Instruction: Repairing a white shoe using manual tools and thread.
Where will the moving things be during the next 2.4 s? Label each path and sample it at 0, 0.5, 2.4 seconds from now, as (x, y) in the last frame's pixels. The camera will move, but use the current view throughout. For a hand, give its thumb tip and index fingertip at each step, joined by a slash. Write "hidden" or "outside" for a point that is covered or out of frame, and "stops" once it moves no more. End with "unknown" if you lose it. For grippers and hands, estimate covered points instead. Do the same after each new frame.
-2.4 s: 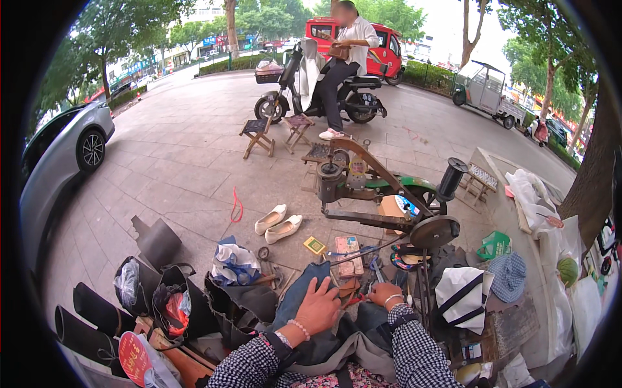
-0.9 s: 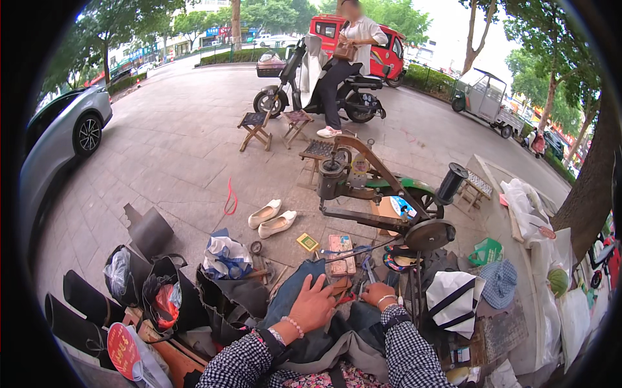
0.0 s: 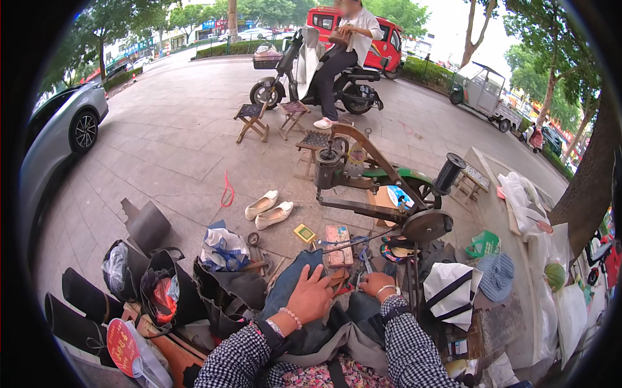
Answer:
left hand: (328, 301)/(327, 293) (329, 302)/(328, 293) outside

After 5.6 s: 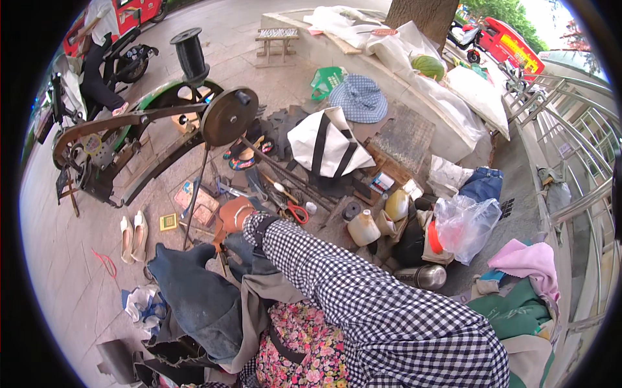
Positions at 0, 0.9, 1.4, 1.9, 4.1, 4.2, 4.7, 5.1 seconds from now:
white tote bag with black straps: (328, 143) (328, 143) (328, 143) (328, 143) (302, 164) (304, 164) (304, 165) (308, 168)
right hand: (228, 225)/(233, 220) (226, 226)/(228, 221) (226, 225)/(230, 221) (223, 227)/(227, 221) (296, 194)/(293, 193) (296, 194)/(294, 193) (323, 175)/(323, 162) (328, 188)/(326, 180)

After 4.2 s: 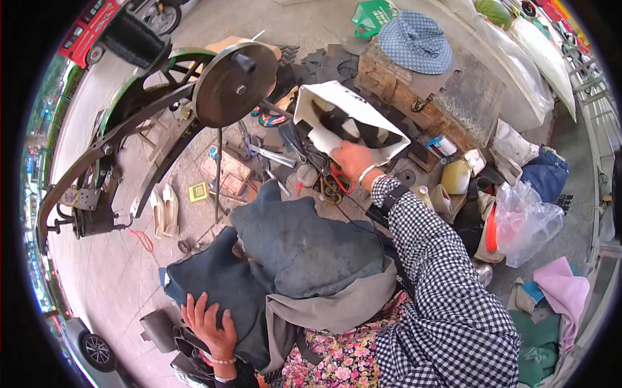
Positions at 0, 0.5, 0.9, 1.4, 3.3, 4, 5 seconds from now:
white tote bag with black straps: (350, 122) (343, 129) (348, 130) (340, 143) (339, 146) (314, 183) (335, 145)
white perforated loafer with flower decorations: hidden hidden hidden hidden hidden (325, 141) (336, 125)
right hand: (341, 160)/(338, 158) (374, 136)/(375, 119) (379, 150)/(377, 138) (395, 179)/(394, 171) (371, 171)/(370, 165) (385, 220)/(377, 212) (360, 138)/(362, 116)

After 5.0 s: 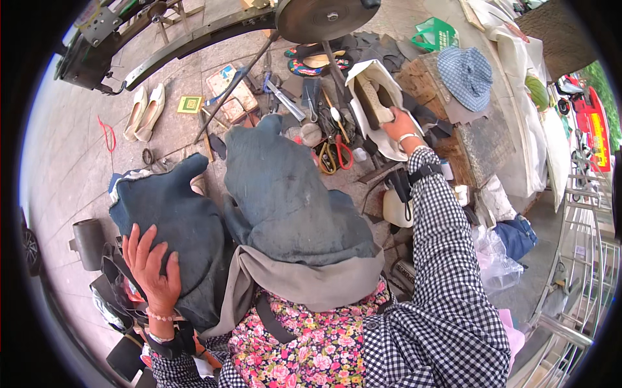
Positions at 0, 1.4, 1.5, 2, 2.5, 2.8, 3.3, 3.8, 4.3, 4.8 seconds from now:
white perforated loafer with flower decorations: (373, 102) (131, 319) (147, 277) (152, 262) (149, 266) (154, 267) (181, 222) (218, 211) (213, 230) (216, 257)
left hand: (165, 256)/(162, 249) (113, 254)/(119, 206) (135, 240)/(124, 209) (155, 253)/(135, 223) (152, 252)/(134, 223) (158, 251)/(136, 221) (144, 203)/(141, 171) (227, 190)/(222, 149) (227, 194)/(210, 153) (230, 202)/(241, 166)
right hand: (379, 125)/(389, 108) (290, 276)/(301, 277) (268, 248)/(272, 255) (261, 208)/(261, 211) (260, 217)/(258, 219) (250, 225)/(249, 210) (217, 161)/(203, 147) (263, 147)/(260, 141) (257, 173)/(272, 149) (224, 162)/(217, 154)

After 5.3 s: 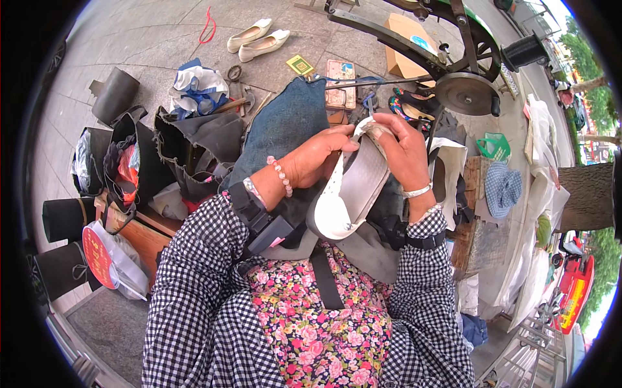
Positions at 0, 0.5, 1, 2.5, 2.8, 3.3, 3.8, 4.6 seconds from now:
white perforated loafer with flower decorations: (350, 180) (355, 180) (355, 180) (359, 173) (361, 155) (356, 149) (349, 152) (350, 153)
left hand: (358, 145)/(369, 132) (364, 153)/(362, 123) (364, 156)/(359, 125) (359, 147)/(359, 124) (349, 132)/(351, 108) (349, 131)/(356, 113) (345, 148)/(343, 111) (348, 155)/(349, 117)
right hand: (381, 131)/(376, 118) (384, 144)/(381, 127) (386, 146)/(380, 130) (386, 167)/(415, 120) (383, 171)/(394, 130) (375, 154)/(385, 126) (376, 160)/(385, 125) (380, 164)/(387, 127)

